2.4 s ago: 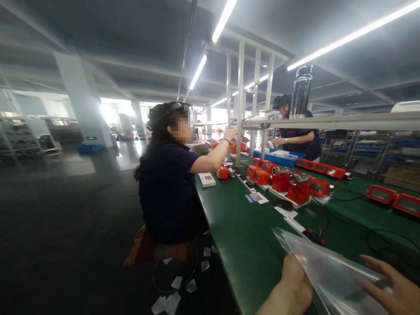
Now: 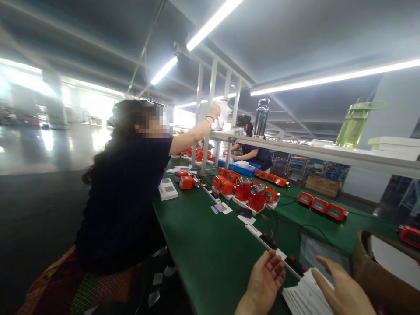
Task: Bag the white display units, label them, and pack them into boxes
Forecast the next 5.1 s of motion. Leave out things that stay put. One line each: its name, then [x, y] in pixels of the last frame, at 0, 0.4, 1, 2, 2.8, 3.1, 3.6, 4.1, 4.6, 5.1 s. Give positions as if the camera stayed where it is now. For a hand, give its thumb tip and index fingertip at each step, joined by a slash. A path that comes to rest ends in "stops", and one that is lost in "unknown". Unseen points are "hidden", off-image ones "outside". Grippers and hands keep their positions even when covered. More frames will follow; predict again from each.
thick stack of translucent plastic bags: [222, 112] [222, 112] [222, 112] hidden [314, 254] stops
stack of white paper leaflets: [308, 298] [308, 298] [308, 298] [308, 298] [308, 298] [308, 298] [317, 302] [313, 304] [307, 303] [310, 310]
left hand: [267, 251]/[274, 253] [245, 233]/[251, 233] [229, 232]/[238, 234] [288, 265]/[289, 256] [287, 266]/[291, 262] [286, 263]/[288, 259] [307, 297]/[295, 262] [299, 289]/[294, 289] [305, 279]/[298, 275] [306, 288]/[298, 283]
right hand: [316, 268]/[316, 260] [294, 261]/[292, 254] [283, 241]/[277, 248] unknown

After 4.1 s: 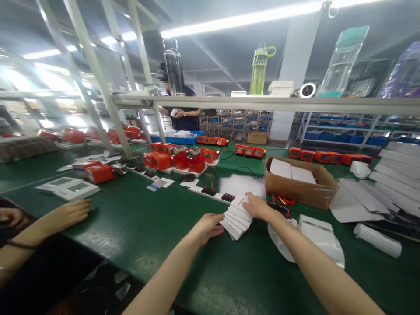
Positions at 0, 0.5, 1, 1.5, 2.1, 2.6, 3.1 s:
left hand: [226, 215]/[225, 216] [232, 206]/[229, 206] [233, 211]/[229, 211] [231, 215]/[228, 216] [227, 214]/[225, 200] [230, 218]/[231, 206] [225, 232]/[228, 202]
right hand: [242, 204]/[243, 198] [238, 218]/[240, 208] [244, 216]/[251, 213] [228, 235]/[237, 213] [231, 229]/[245, 205] unknown

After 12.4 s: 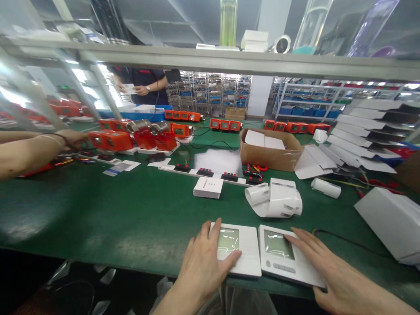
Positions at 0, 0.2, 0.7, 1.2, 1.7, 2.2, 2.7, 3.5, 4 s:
white display unit: [287, 255] [291, 258] [286, 256] [286, 256] [286, 256] [286, 263] [348, 264] [316, 293] [307, 283]
single white paper leaflet: hidden hidden hidden hidden [212, 182] [231, 189] [247, 217] [266, 258] [284, 296]
left hand: [234, 250]/[219, 221] [222, 229]/[214, 209] [214, 192]/[214, 183] [211, 192]/[214, 185] [211, 186]/[215, 185] [221, 187]/[221, 193] [257, 224]/[252, 211] [307, 280]/[311, 285] [287, 264]/[302, 275]
right hand: [327, 286]/[292, 240] [312, 283]/[293, 238] [294, 278]/[283, 237] [288, 277]/[277, 239] [288, 278]/[277, 241] [305, 300]/[281, 242] [379, 256]/[320, 239] [330, 303]/[324, 282] [324, 314]/[308, 274]

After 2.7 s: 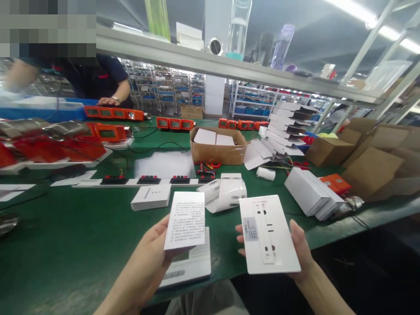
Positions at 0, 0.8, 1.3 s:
white display unit: [268, 234] [242, 269] [234, 264]
single white paper leaflet: [186, 220] [202, 256] [215, 285]
left hand: [194, 225]/[194, 212] [237, 261]/[242, 263] [218, 255]/[233, 258]
right hand: [284, 220]/[251, 220] [253, 272]/[242, 258] [251, 283]/[230, 257]

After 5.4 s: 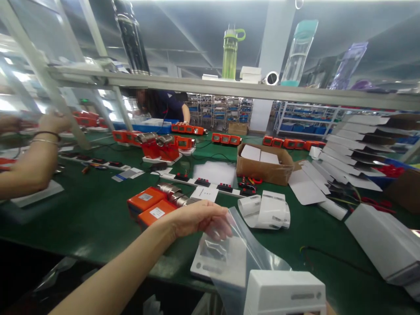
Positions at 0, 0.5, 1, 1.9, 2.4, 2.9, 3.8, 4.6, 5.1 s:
single clear plastic bag: [243, 254] [245, 246] [243, 250] [227, 262] [217, 248] [235, 250] [285, 261] [297, 259] [305, 263]
left hand: [229, 211]/[232, 226] [236, 234]/[226, 228] [230, 217]/[219, 224] outside/[254, 303] [220, 266]/[220, 279] [239, 272]/[232, 277] outside unknown

